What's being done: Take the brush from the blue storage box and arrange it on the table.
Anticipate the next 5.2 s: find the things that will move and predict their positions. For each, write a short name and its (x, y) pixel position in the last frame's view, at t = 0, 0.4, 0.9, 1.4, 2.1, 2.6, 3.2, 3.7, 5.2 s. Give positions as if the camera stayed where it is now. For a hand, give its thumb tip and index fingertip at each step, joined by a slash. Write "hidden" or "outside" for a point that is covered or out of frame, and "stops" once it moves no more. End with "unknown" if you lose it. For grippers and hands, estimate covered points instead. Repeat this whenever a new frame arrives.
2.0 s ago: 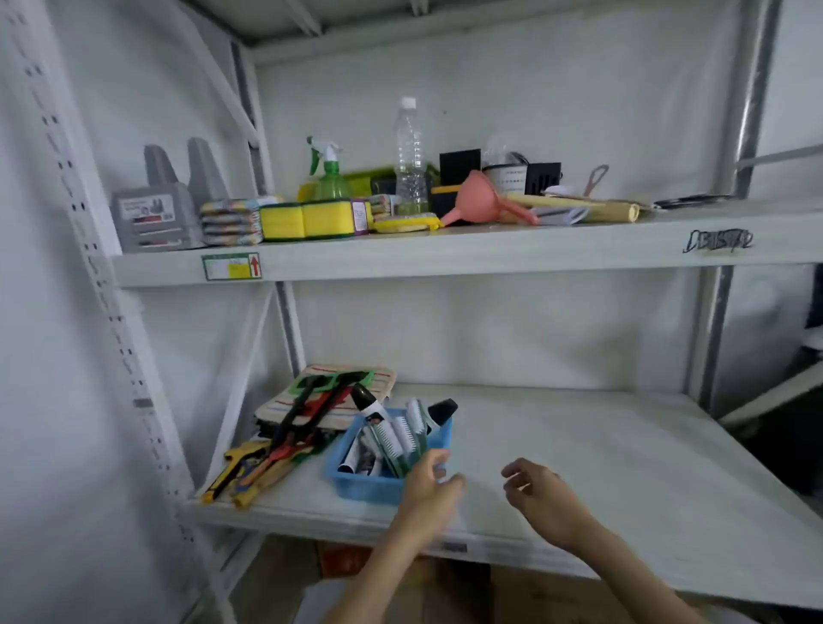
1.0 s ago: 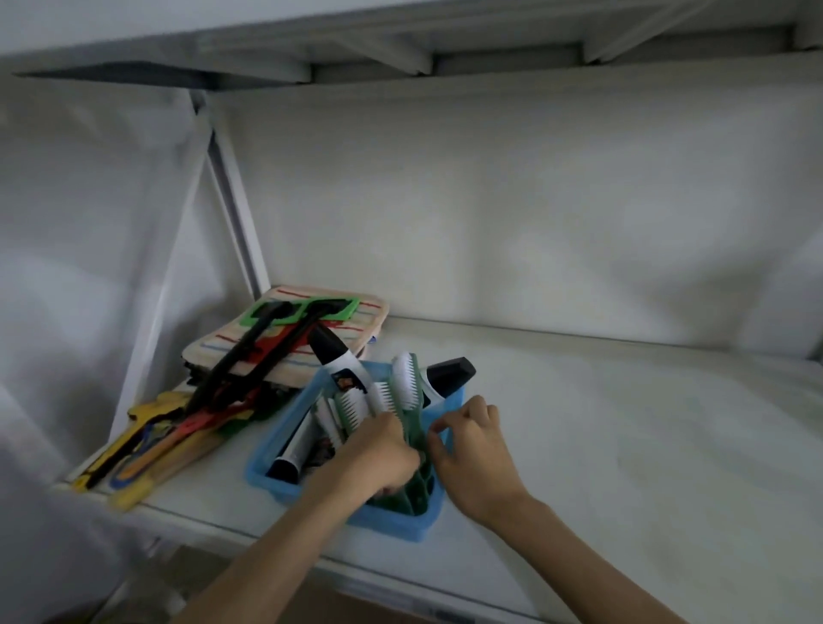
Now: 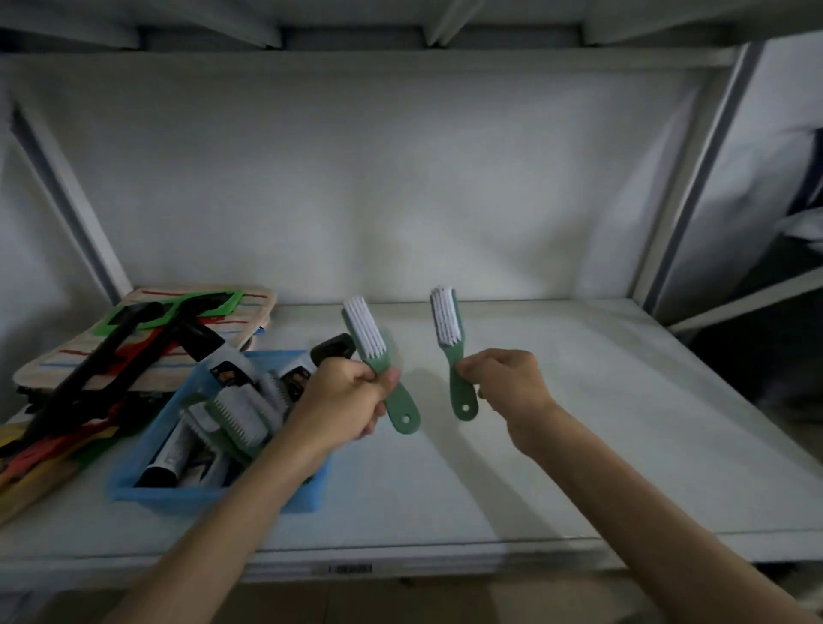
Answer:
green brush with white bristles: (454, 351) (673, 443) (705, 459) (680, 441) stops
green brush with white bristles: (379, 364) (558, 449) (640, 460) (627, 453) stops
gray-blue brush with white bristles: (275, 396) (275, 396) (275, 396) (275, 396) (275, 396) (281, 384) (537, 400) (585, 438) (581, 440)
green brush with white bristles: (247, 431) (247, 431) (247, 431) (247, 431) (237, 410) (239, 411) (398, 360) (541, 450) (548, 444)
left hand: (395, 367)/(387, 399) (564, 449)/(558, 471) (643, 457)/(626, 474) (551, 433)/(541, 440) (275, 432)/(273, 435) (287, 436)/(282, 442) (397, 357)/(390, 378) (544, 450)/(529, 471) (280, 457)/(265, 456)
right hand: (462, 367)/(457, 373) (691, 455)/(704, 466) (719, 477)/(727, 487) (619, 412)/(612, 417) (299, 421)/(308, 415) (309, 404)/(313, 419) (547, 411)/(551, 423) (592, 455)/(602, 447) (295, 440)/(303, 432)

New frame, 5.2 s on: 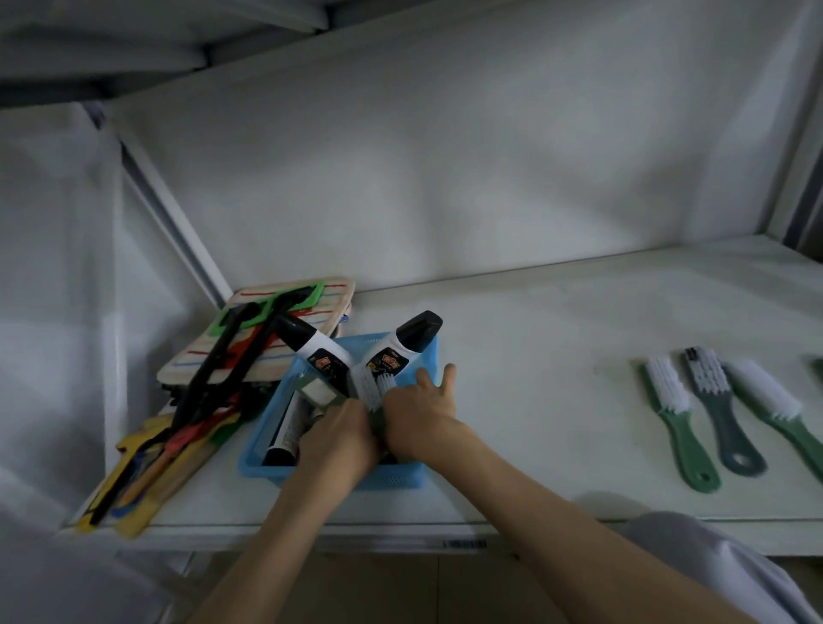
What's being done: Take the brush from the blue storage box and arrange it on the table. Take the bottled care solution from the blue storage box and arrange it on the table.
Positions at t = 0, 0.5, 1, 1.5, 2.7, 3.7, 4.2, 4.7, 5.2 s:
green brush with white bristles: (369, 396) (377, 395) (504, 356) (626, 417) (639, 419) stops
dark green brush with white bristles: hidden (353, 390) (368, 350) (557, 396) (580, 405) stops
green brush with white bristles: hidden hidden (378, 428) (378, 428) (362, 418) (351, 406) (537, 393) (543, 413) (541, 409)
dark green brush with white bristles: (321, 395) (321, 395) (321, 395) (321, 395) (342, 405) (280, 357) (481, 372) (496, 396) (492, 415)
left hand: (380, 436)/(366, 435) (370, 415)/(375, 418) (367, 365)/(370, 388) (558, 418)/(563, 426) (355, 419)/(341, 434) (268, 374)/(273, 382) (471, 392)/(480, 394) (489, 417)/(474, 393) (293, 297)/(272, 305)
right hand: (392, 419)/(399, 411) (381, 395)/(385, 398) (504, 354)/(534, 375) (628, 412)/(643, 424) (378, 407)/(377, 410) (356, 417)/(366, 409) (531, 393)/(560, 405) (554, 411)/(551, 412) (431, 322)/(451, 295)

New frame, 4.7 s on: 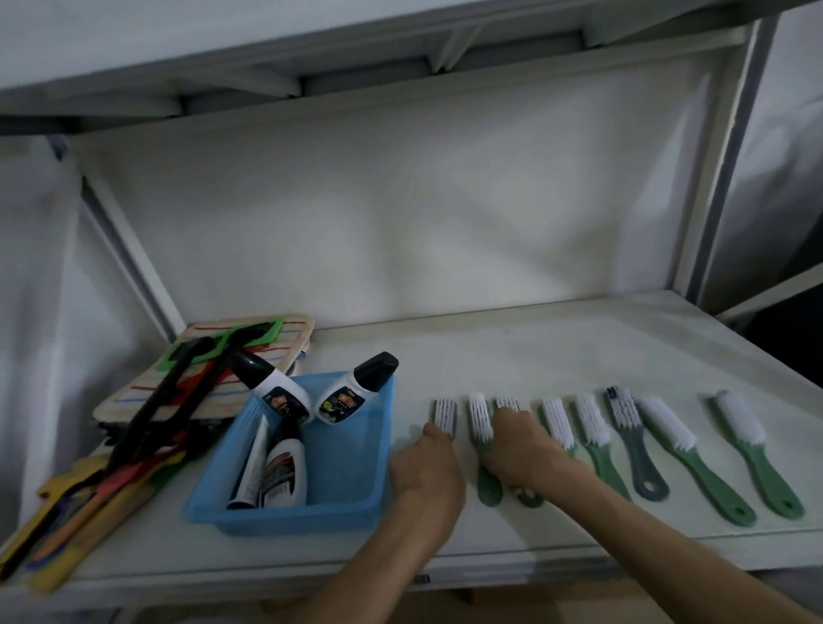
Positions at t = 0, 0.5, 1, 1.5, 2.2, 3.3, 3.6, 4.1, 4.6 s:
dark green brush with white bristles: (444, 431) (439, 451) stops
white bottle with black cap: (274, 387) (283, 393) (280, 381) (313, 306) (441, 346) stops
white bottle with black cap: (355, 390) (355, 390) (342, 391) (479, 300) (490, 347) stops
white bottle with black cap: (284, 468) (284, 468) (284, 468) (284, 468) (284, 468) (293, 442) (304, 413) (552, 251) (649, 331)
yellow and black tube: (251, 467) (251, 467) (251, 467) (251, 467) (251, 467) (253, 476) (260, 481) (291, 306) (579, 314)
left hand: (436, 451)/(423, 428) (251, 333)/(230, 341) (293, 380)/(282, 358) (325, 297)/(295, 283) (454, 335)/(426, 328) (276, 443)/(259, 448) (269, 445)/(261, 441) (306, 298)/(289, 314) (597, 311)/(572, 328)
right hand: (494, 445)/(492, 445) (384, 360)/(404, 336) (332, 393)/(344, 365) (474, 288)/(507, 263) (476, 335)/(492, 298) (266, 475)/(283, 471) (286, 429)/(313, 423) (534, 285)/(556, 275) (631, 349)/(660, 344)

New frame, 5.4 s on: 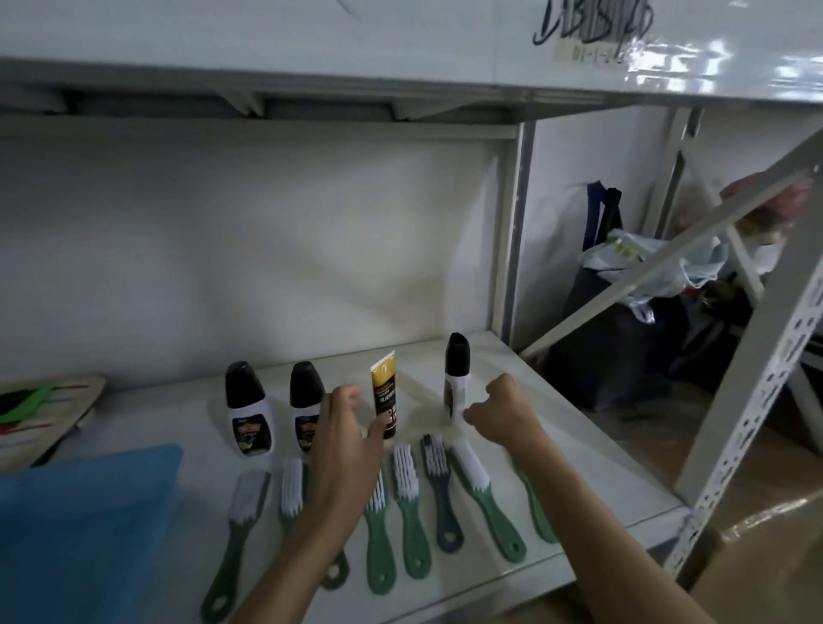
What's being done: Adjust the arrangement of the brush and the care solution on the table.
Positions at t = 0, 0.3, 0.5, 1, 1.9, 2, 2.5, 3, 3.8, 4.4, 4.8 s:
green brush with white bristles: (536, 504) (536, 504) (534, 489) (557, 467) (558, 460) stops
green brush with white bristles: (485, 497) (485, 497) (485, 499) (511, 478) (518, 480) (523, 473) (525, 466) stops
gray-blue brush with white bristles: (441, 490) (441, 490) (441, 490) (441, 490) (443, 476) (444, 475) (452, 491) (472, 489) (186, 529) (182, 552) (182, 552)
green brush with white bristles: (291, 502) (291, 502) (291, 502) (291, 502) (291, 502) (291, 502) (291, 502) (291, 502) (291, 502) (277, 535) (255, 545)
dark green brush with white bristles: (238, 540) (238, 540) (238, 540) (238, 540) (238, 540) (238, 540) (238, 540) (240, 530) (224, 567) (232, 539) (247, 536)
left hand: (388, 410)/(366, 391) (477, 541)/(480, 519) (500, 544)/(500, 499) (554, 514)/(544, 490) (474, 513)/(452, 493) (482, 515)/(457, 503) (438, 521)/(413, 473) (286, 577)/(244, 525) (218, 618)/(154, 558) (229, 617)/(223, 545) (251, 613)/(250, 546)
right hand: (471, 410)/(486, 399) (535, 441)/(550, 447) (539, 478)/(553, 482) (554, 467)/(576, 455) (511, 490)/(530, 485) (522, 485)/(539, 475) (441, 487)/(470, 494) (470, 501)/(486, 486) (184, 545)/(207, 514) (292, 517)/(293, 508) (280, 539)/(281, 546)

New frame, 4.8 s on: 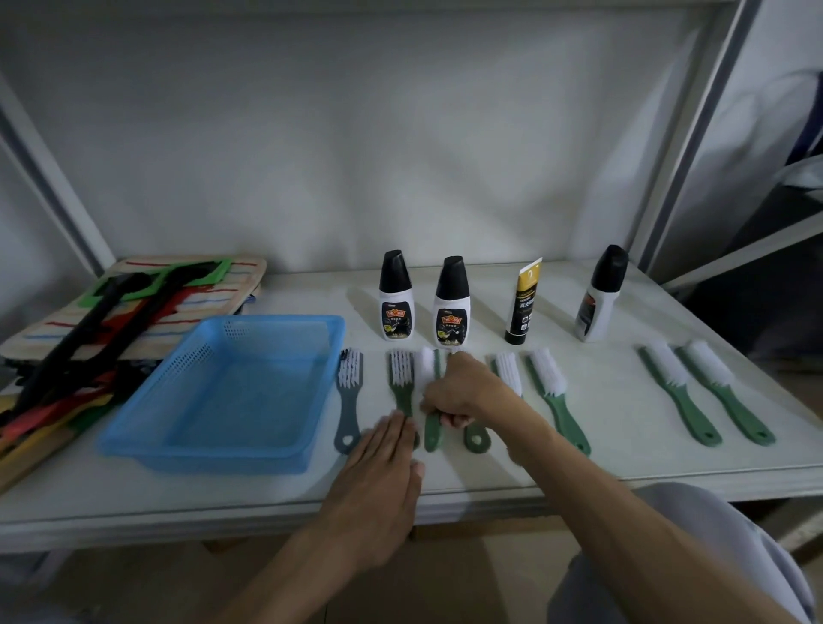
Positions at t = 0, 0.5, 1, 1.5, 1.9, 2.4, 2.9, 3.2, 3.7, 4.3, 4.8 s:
gray-blue brush with white bristles: (348, 399) (348, 399) (348, 399) (348, 399) (348, 399) (348, 399) (348, 399) (348, 399) (348, 399) (352, 387) (364, 392)
green brush with white bristles: (557, 400) (557, 400) (557, 400) (576, 385) stops
green brush with white bristles: (509, 378) (509, 378) (509, 378) (527, 394) (539, 391) (546, 390) (547, 392) (543, 366) (544, 395) stops
dark green brush with white bristles: (476, 431) (476, 431) (476, 431) (476, 431) (476, 431) (476, 431) (476, 431) (480, 393) (492, 391) (498, 377) (498, 377)
green brush with white bristles: (431, 398) (618, 382) (659, 373) (659, 373) (659, 373) (644, 376) (633, 377) (633, 396) stops
dark green brush with white bristles: (404, 396) (417, 399) (417, 399) (417, 399) (417, 399) (417, 399) (417, 399) (417, 394) (430, 396) (450, 400) (450, 392)
left hand: (419, 450)/(412, 402) (445, 453)/(429, 407) (541, 456)/(536, 398) (553, 435)/(545, 388) (567, 432)/(556, 386) (573, 430)/(561, 384) (570, 433)/(555, 384) (489, 422)/(468, 370) (437, 435)/(432, 390) (401, 421)/(364, 381) (401, 438)/(376, 395)
right hand: (433, 403)/(437, 408) (607, 384)/(635, 381) (575, 384)/(596, 389) (589, 406)/(593, 404) (592, 404)/(596, 402) (633, 403)/(657, 384) (637, 411)/(656, 392) (533, 386)/(534, 375) (491, 405)/(493, 401) (462, 404)/(465, 385) (458, 399)/(455, 384)

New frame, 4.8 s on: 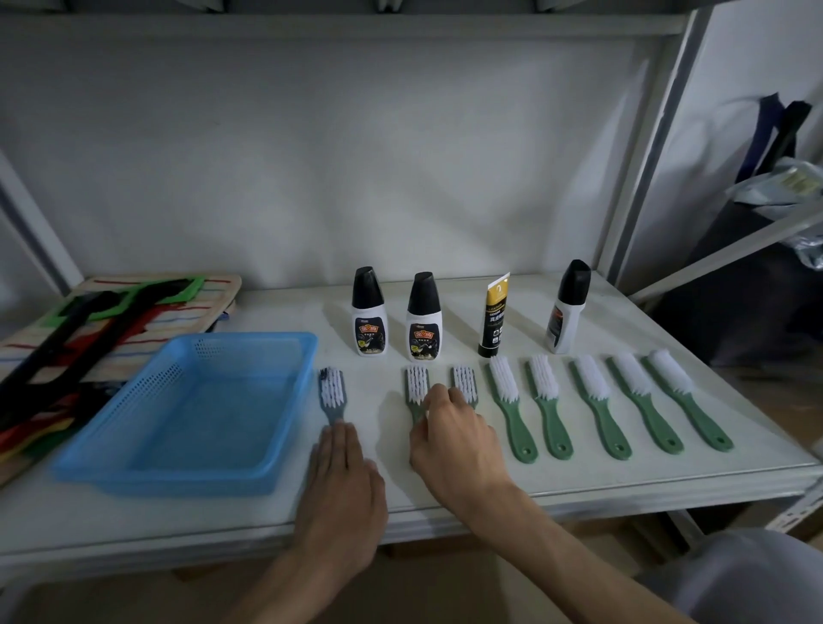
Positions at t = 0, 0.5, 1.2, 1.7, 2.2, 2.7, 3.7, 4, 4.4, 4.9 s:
gray-blue brush with white bristles: (334, 409) (372, 418) (401, 397) stops
dark green brush with white bristles: (465, 390) (464, 389) (469, 418) stops
white bottle with black cap: (424, 318) (424, 318) (423, 311) (434, 303) (438, 302) (465, 288) (465, 288) (465, 288) (465, 288) hidden
white bottle with black cap: (567, 308) (567, 308) (567, 308) (567, 308) (567, 308) (567, 308) (551, 297) (530, 300) (523, 305) (508, 305)
yellow and black tube: (494, 315) (494, 315) (494, 315) (494, 315) (494, 315) (494, 315) (497, 312) (501, 314) (479, 286) (448, 281)
left hand: (369, 455)/(347, 412) (391, 502)/(376, 475) (377, 290)/(337, 261) (388, 299)/(364, 296) (389, 297)/(353, 286) (500, 288)/(484, 263) (504, 317)/(499, 316) (506, 320)/(502, 319) (488, 290)/(481, 293) (459, 286)/(453, 284)
right hand: (426, 414)/(424, 398) (437, 407)/(437, 388) (406, 338)/(441, 317) (437, 325)/(448, 309) (449, 343)/(456, 318) (598, 295)/(618, 271) (518, 324)/(554, 313) (526, 331)/(545, 313) (497, 329)/(519, 312) (484, 336)/(518, 322)

